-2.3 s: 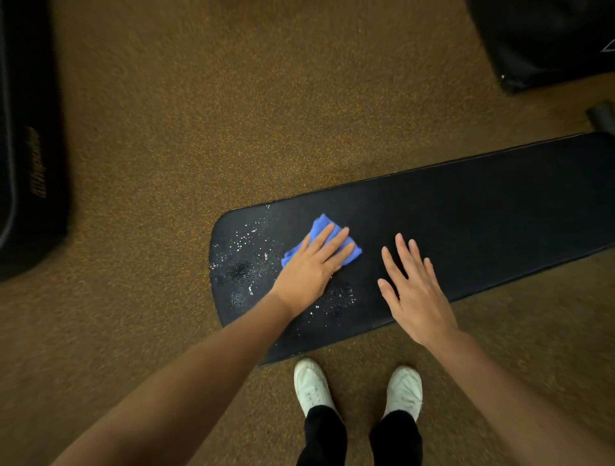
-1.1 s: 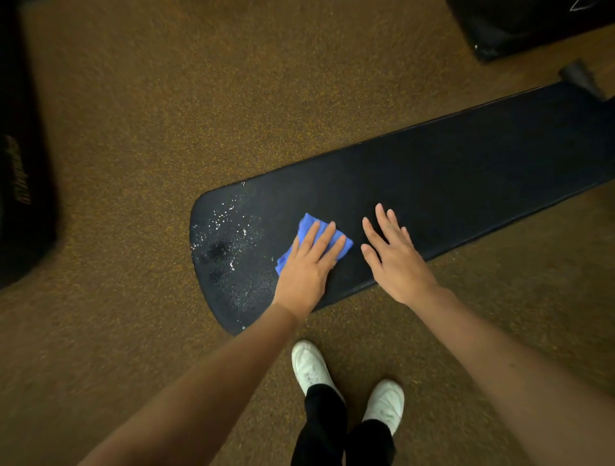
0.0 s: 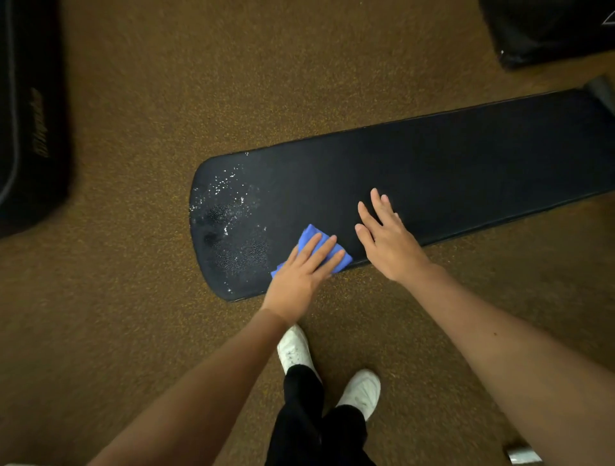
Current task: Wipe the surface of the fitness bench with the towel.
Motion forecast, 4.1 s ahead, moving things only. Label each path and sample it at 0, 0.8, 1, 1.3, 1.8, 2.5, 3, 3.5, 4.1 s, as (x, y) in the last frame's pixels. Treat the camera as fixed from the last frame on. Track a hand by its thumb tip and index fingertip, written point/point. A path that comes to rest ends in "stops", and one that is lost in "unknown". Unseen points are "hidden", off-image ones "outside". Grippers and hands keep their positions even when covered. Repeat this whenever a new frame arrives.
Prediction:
blue towel: (313, 257) (318, 248) (311, 244) (295, 216) (274, 179) (273, 171) (314, 157) (291, 150) (265, 166)
left hand: (318, 276)/(339, 248) (335, 261)/(343, 234) (322, 255)/(330, 230) (304, 225)/(311, 204) (284, 179)/(288, 158) (280, 171)/(287, 151) (324, 163)/(335, 138) (298, 149)/(307, 127) (280, 157)/(270, 139)
right hand: (357, 224)/(360, 200) (357, 224)/(360, 200) (355, 224)/(359, 200) (351, 225)/(359, 201) (340, 232)/(345, 203) (344, 229)/(346, 201) (341, 230)/(345, 203) (337, 226)/(346, 201) (311, 221)/(318, 194)

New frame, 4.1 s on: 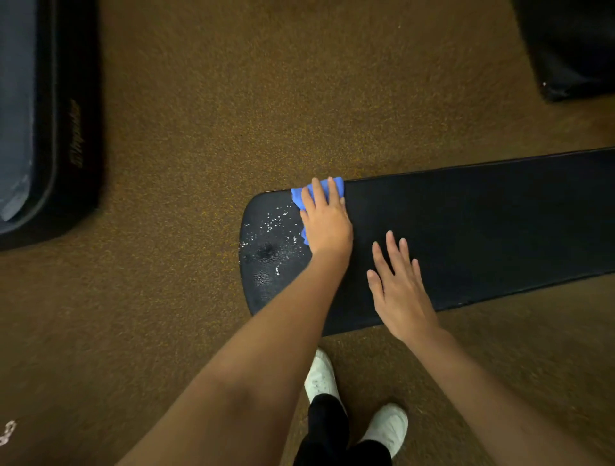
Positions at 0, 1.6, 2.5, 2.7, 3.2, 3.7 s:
blue towel: (320, 206) (279, 200) (289, 199) (323, 197) (283, 212) (268, 211)
left hand: (337, 199)/(326, 178) (256, 278)/(238, 261) (259, 281)/(237, 259) (258, 280)/(236, 259) (256, 281)/(236, 258) (261, 286)/(240, 264)
right hand: (370, 270)/(376, 240) (282, 222)/(261, 198) (302, 236)/(275, 206) (322, 224)/(308, 189) (299, 238)/(270, 209) (284, 239)/(256, 219)

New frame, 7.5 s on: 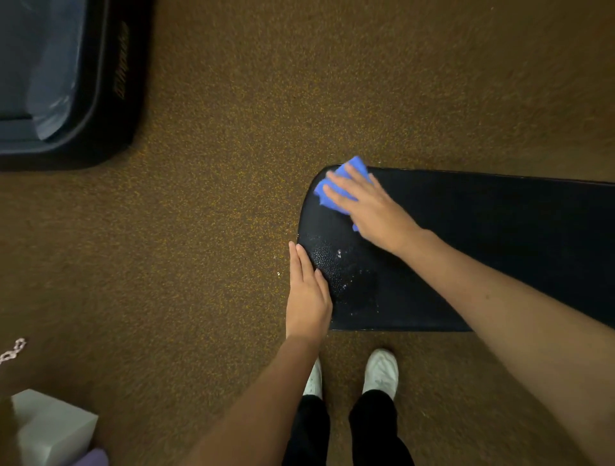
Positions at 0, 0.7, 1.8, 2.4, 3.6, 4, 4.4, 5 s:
blue towel: (347, 190) (332, 237) (318, 227) (310, 245) (320, 311) (341, 308) (320, 294) (326, 265)
left hand: (315, 270)/(297, 243) (309, 264)/(290, 241) (329, 227)/(310, 223) (310, 237)/(288, 222) (331, 309)/(319, 280) (356, 308)/(345, 281) (334, 292)/(321, 270) (344, 264)/(330, 235)
right hand: (357, 222)/(326, 187) (346, 229)/(323, 185) (406, 269)/(421, 232) (407, 273)/(420, 235) (408, 278)/(421, 237) (410, 277)/(421, 237) (415, 282)/(422, 240) (426, 285)/(433, 248)

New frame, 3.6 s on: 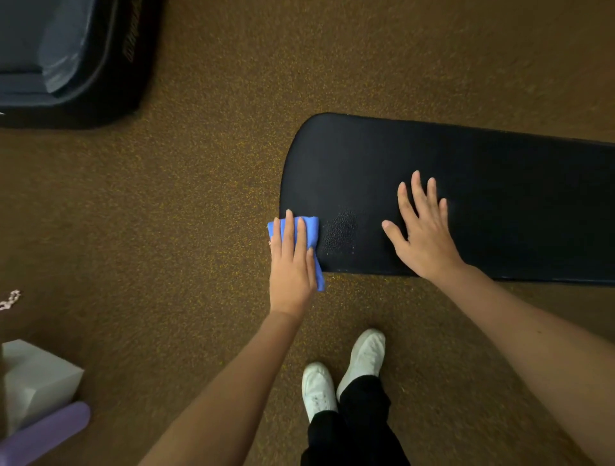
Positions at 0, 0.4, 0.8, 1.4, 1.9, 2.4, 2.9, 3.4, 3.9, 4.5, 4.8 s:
blue towel: (296, 248) (317, 247) (299, 235) (306, 205) (329, 224) (350, 248) (357, 246) (314, 235) (419, 221) (408, 216) (381, 154)
left hand: (306, 245)/(299, 220) (332, 247)/(324, 223) (312, 232)/(302, 213) (322, 201)/(312, 178) (340, 228)/(343, 204) (358, 257)/(360, 223) (367, 254)/(368, 225) (328, 232)/(321, 214) (425, 231)/(429, 193) (419, 221)/(413, 192) (392, 153)/(385, 126)
right hand: (385, 222)/(401, 182) (387, 220)/(401, 183) (391, 224)/(401, 186) (401, 227)/(411, 193) (410, 244)/(422, 208) (409, 245)/(423, 209) (412, 239)/(421, 206) (435, 241)/(448, 207) (468, 256)/(481, 221) (476, 255)/(484, 222) (475, 255)/(484, 223)

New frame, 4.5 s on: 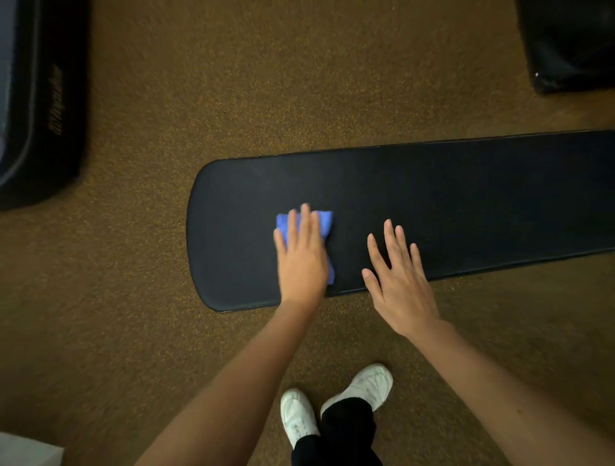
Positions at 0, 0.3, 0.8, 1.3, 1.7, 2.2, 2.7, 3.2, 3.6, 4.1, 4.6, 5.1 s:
blue towel: (305, 242) (271, 188) (273, 166) (245, 184) (303, 167) (321, 169) (324, 209) (313, 259) (341, 266) (343, 219) (367, 216) (411, 214)
left hand: (313, 245)/(308, 218) (279, 186)/(270, 163) (282, 161)/(271, 142) (252, 179)/(245, 160) (313, 163)/(307, 146) (333, 165)/(332, 139) (336, 206)/(334, 181) (324, 259)/(319, 234) (349, 275)/(345, 248) (355, 212)/(346, 188) (337, 171)/(326, 151) (369, 154)/(368, 136)
right hand: (365, 268)/(372, 234) (364, 268)/(373, 235) (367, 269)/(373, 236) (362, 265)/(373, 237) (362, 266)/(373, 237) (364, 262)/(372, 234) (384, 258)/(393, 226) (393, 257)/(400, 228) (406, 258)/(408, 230) (402, 259)/(408, 230) (356, 249)/(367, 206) (391, 226)/(404, 193)

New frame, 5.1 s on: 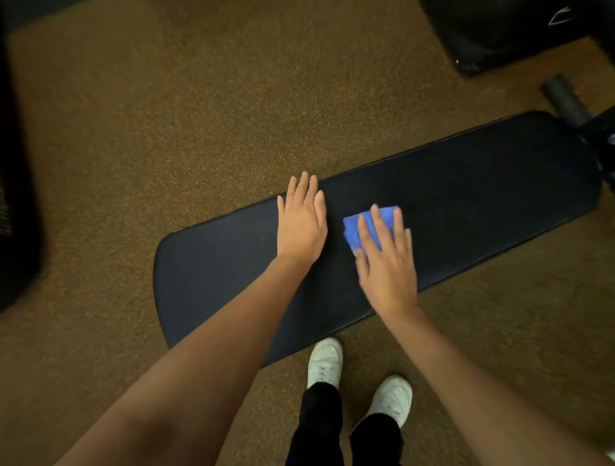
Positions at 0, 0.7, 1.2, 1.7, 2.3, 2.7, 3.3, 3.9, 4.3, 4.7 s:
blue towel: (374, 237) (377, 243) (354, 236) (370, 203) (396, 206) (432, 196) (424, 214) (424, 221) (427, 221) (473, 203)
left hand: (317, 193)/(312, 174) (323, 184)/(319, 167) (302, 188)/(304, 176) (306, 190)/(303, 177) (349, 181)/(349, 165) (348, 180)/(348, 164) (359, 197)/(352, 172) (384, 190)/(378, 165) (454, 216)/(423, 186) (502, 202)/(496, 170)
right hand: (359, 253)/(362, 219) (381, 263)/(365, 233) (345, 249)/(339, 226) (361, 215)/(358, 191) (388, 220)/(386, 188) (419, 204)/(428, 174) (407, 231)/(418, 191) (414, 225)/(433, 185) (511, 250)/(534, 211) (521, 253)/(541, 226)

